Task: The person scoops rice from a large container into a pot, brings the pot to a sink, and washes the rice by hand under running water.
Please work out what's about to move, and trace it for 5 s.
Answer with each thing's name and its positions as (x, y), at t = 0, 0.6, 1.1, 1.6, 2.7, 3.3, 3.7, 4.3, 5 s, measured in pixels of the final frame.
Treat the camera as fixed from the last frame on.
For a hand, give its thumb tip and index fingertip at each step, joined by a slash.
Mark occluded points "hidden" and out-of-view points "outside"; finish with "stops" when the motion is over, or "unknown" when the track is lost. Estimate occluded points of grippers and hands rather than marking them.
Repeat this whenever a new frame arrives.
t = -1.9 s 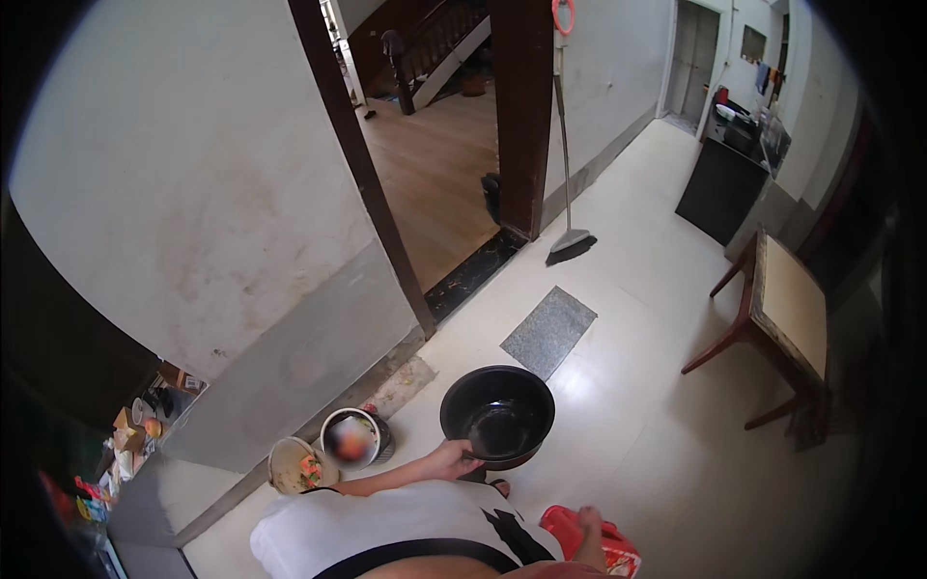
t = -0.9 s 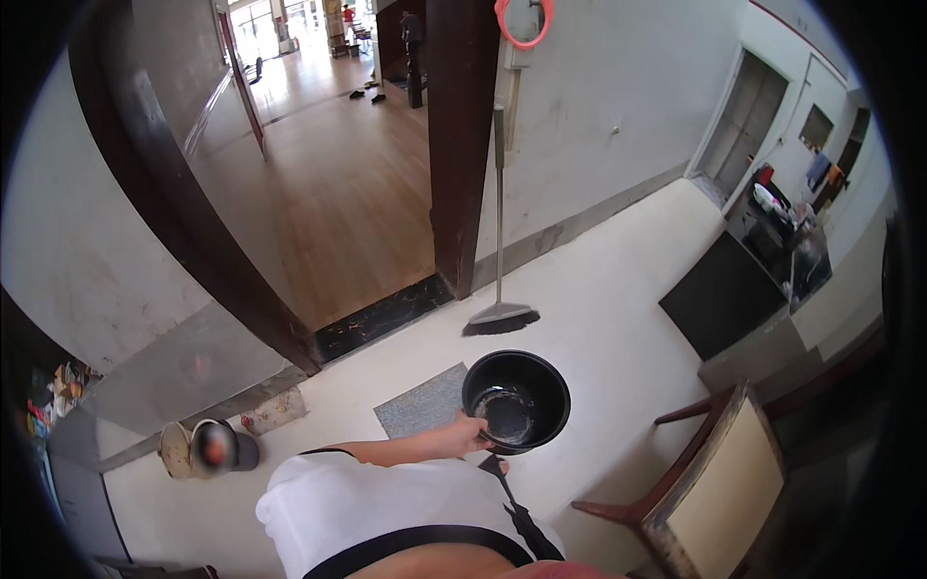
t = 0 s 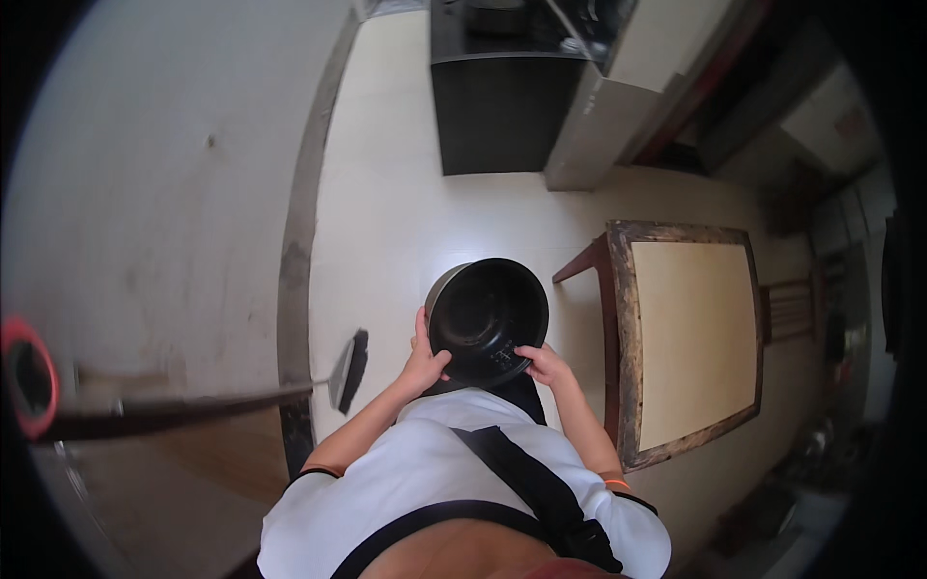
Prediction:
black inner cooking pot: (487, 321) (616, 180) (668, 172) (713, 190) (757, 139) (765, 147) (782, 169) (817, 236) (832, 288)
left hand: (444, 355)/(419, 311) (564, 207)/(571, 212) (610, 126)/(610, 137) (693, 144)/(688, 154) (757, 126)/(757, 132) (755, 122)/(754, 127) (761, 141)/(759, 145) (781, 187)/(774, 189) (815, 247)/(811, 251)
right hand: (516, 348)/(510, 340) (611, 214)/(607, 208) (651, 184)/(643, 184) (701, 198)/(696, 196) (758, 146)/(754, 147) (767, 153)/(770, 166) (780, 169)/(782, 183) (813, 228)/(810, 233) (830, 274)/(826, 276)

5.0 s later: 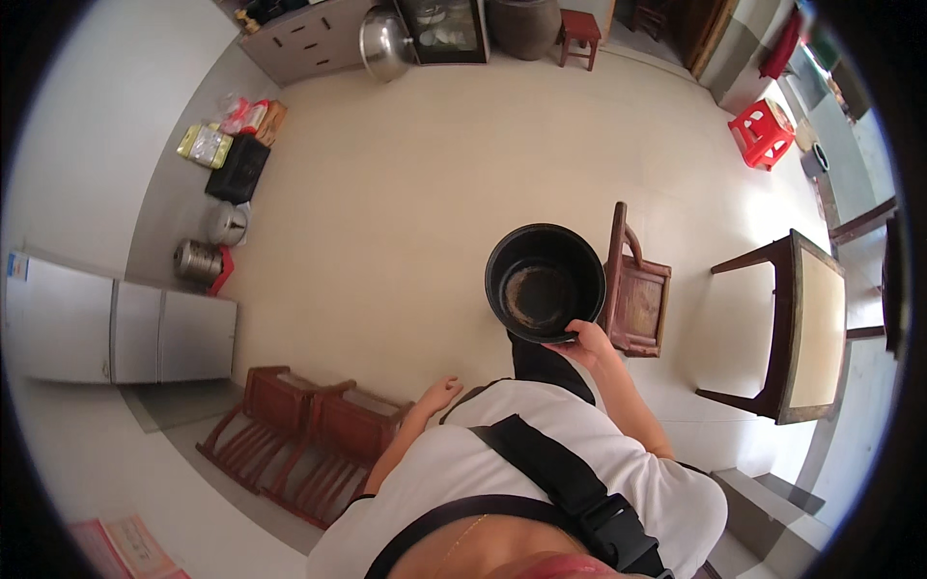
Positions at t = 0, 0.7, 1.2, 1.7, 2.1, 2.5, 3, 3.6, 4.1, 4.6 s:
black inner cooking pot: (545, 284) (539, 115) (581, 62) (576, 17) (557, 1) outside outside (526, 1) (535, 32) (534, 28)
blue-rimmed floral enamel tray: outside outside outside outside outside outside outside (523, 3) stops
left hand: (461, 387)/(454, 379) (432, 246)/(434, 251) (451, 107)/(453, 110) (501, 39)/(502, 43) (502, 24)/(503, 29) (512, 11)/(511, 14) (516, 4)/(517, 7) (519, 20)/(522, 29) stops
right hand: (567, 327)/(557, 323) (557, 140)/(550, 144) (586, 77)/(582, 81) (588, 24)/(584, 28) (569, 5)/(565, 9) outside outside outside/(540, 2) outside (535, 14)/(538, 16)

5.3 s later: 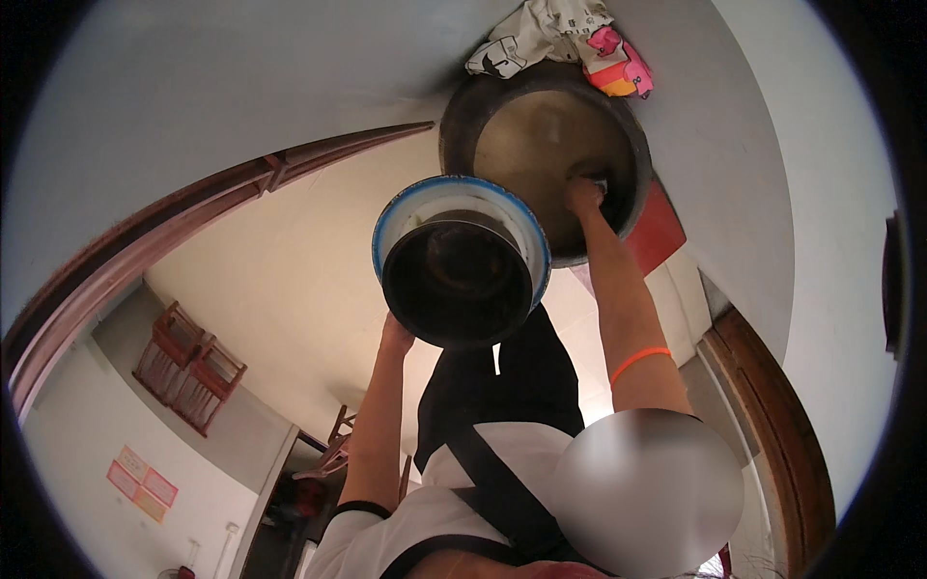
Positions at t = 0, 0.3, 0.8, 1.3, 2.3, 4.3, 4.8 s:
black inner cooking pot: (456, 281) (456, 285) (448, 284) (454, 272) (465, 230) (461, 258) (468, 240)
stainless steel mug: (594, 187) (524, 169) (491, 144) (547, 168) (499, 301) (566, 198) (517, 299)
right hand: (570, 187)/(576, 178) (526, 166)/(523, 172) (518, 156)/(520, 171) (583, 191)/(580, 207) (474, 349)/(474, 346) (603, 234)/(602, 241) (528, 346)/(529, 348)

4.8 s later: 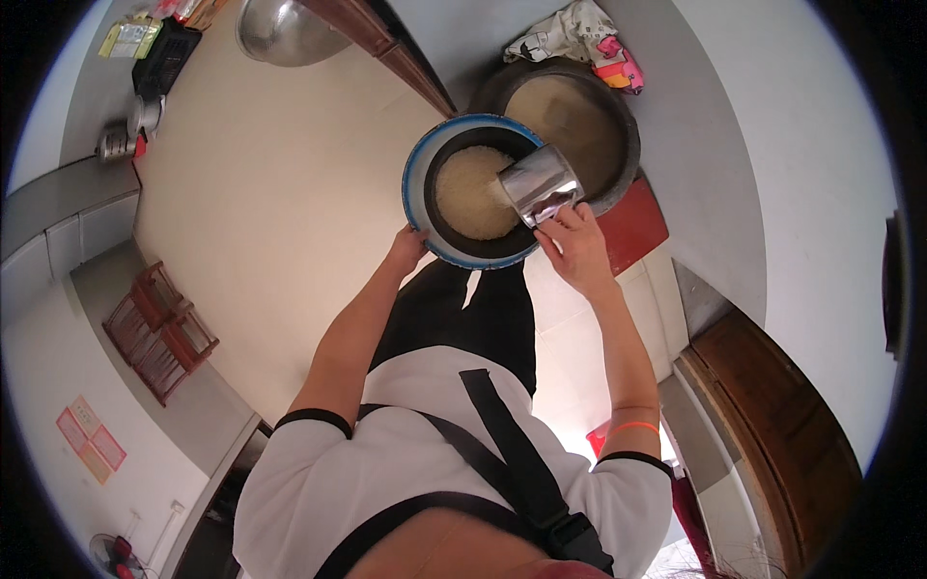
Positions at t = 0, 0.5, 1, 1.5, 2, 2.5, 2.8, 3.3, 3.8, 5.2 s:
black inner cooking pot: (482, 191) (477, 192) (479, 192) (488, 193) (493, 191) (647, 240) (699, 338) (612, 462) (536, 561) (600, 572)
blue-rimmed floral enamel tray: (478, 191) (479, 191) (478, 191) (480, 192) (482, 191) (560, 159) (576, 152) (596, 157) stops
stainless steel mug: (540, 184) (538, 185) (539, 185) (576, 166) (583, 157) hidden hidden hidden hidden hidden
left hand: (428, 231)/(430, 219) (430, 229)/(433, 218) (428, 230)/(430, 219) (425, 233)/(424, 219) (417, 237)/(418, 221) (463, 186)/(478, 185) (501, 172)/(509, 181) (518, 204)/(513, 200) (537, 470)/(534, 465) (595, 538)/(592, 533)
right hand: (546, 234)/(547, 232) (544, 234)/(546, 232) (543, 238)/(547, 238) (611, 193)/(616, 202) (530, 200)/(548, 176) (567, 266)/(567, 235) (594, 315)/(600, 290) (534, 384)/(538, 375) (498, 481)/(508, 479) (501, 515)/(502, 513)

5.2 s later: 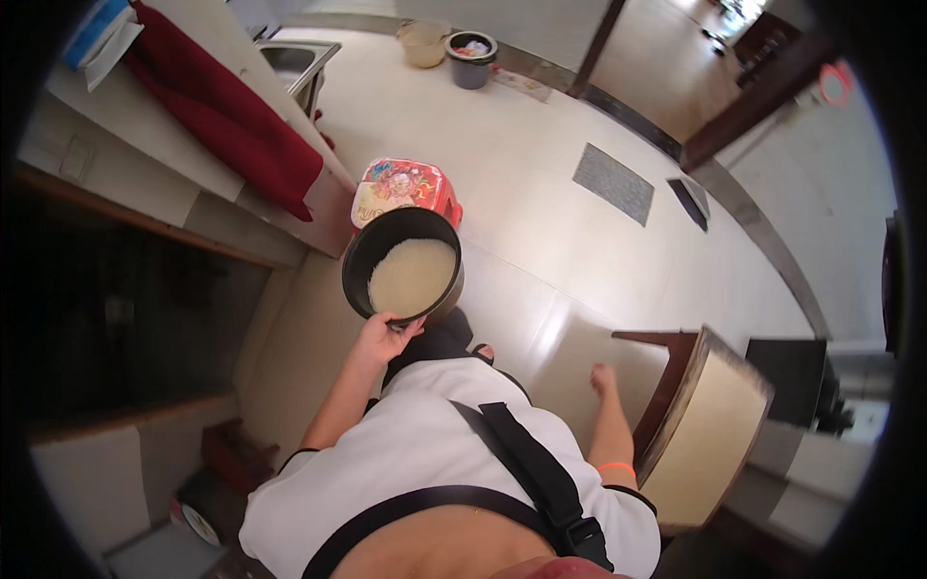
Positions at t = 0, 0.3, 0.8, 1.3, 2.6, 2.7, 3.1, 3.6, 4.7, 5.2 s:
black inner cooking pot: (403, 269) (436, 176) (456, 60) (407, 39) (273, 90) (270, 92) (264, 94) (262, 85) stops
left hand: (401, 315)/(415, 312) (441, 214)/(449, 213) (466, 90)/(472, 96) (426, 52)/(428, 59) (286, 86)/(294, 95) (286, 87)/(297, 93) (282, 85)/(285, 92) (322, 72)/(330, 74) (333, 69)/(345, 73) (330, 68)/(341, 71)
right hand: (594, 371)/(591, 370) (588, 226)/(583, 226) (606, 200)/(604, 202) (512, 31)/(511, 35) (295, 25)/(296, 30) (275, 30)/(276, 35) (218, 53)/(207, 62) (207, 69)/(202, 73) (279, 94)/(275, 108) (266, 98)/(264, 100)

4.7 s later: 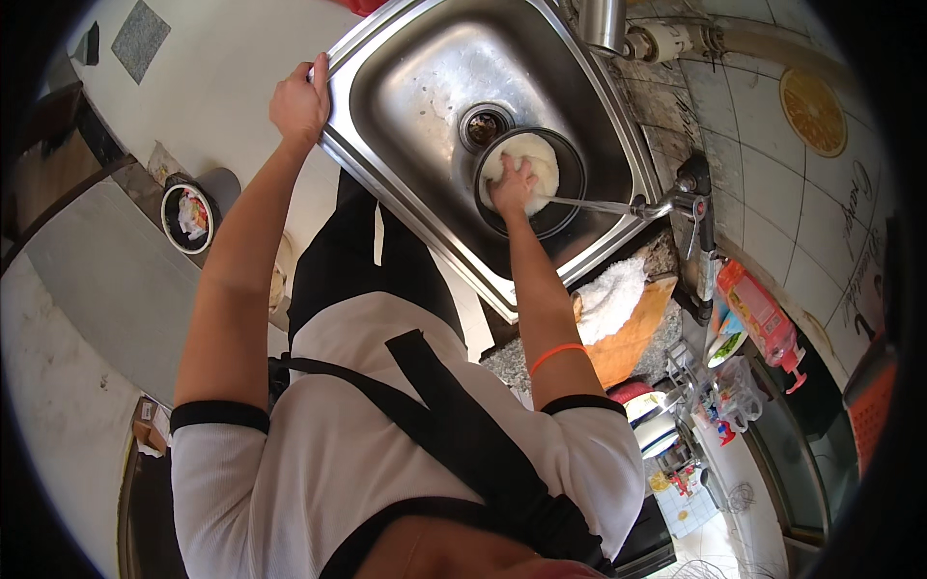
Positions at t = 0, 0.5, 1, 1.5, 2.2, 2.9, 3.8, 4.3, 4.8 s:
right hand: (489, 184)/(505, 155) (517, 197)/(523, 203) (500, 194)/(522, 180) (489, 188)/(495, 168) (487, 167)/(510, 165) (500, 164)/(519, 146) (479, 161)/(484, 141) (485, 185)/(510, 170) (490, 154)/(490, 164)

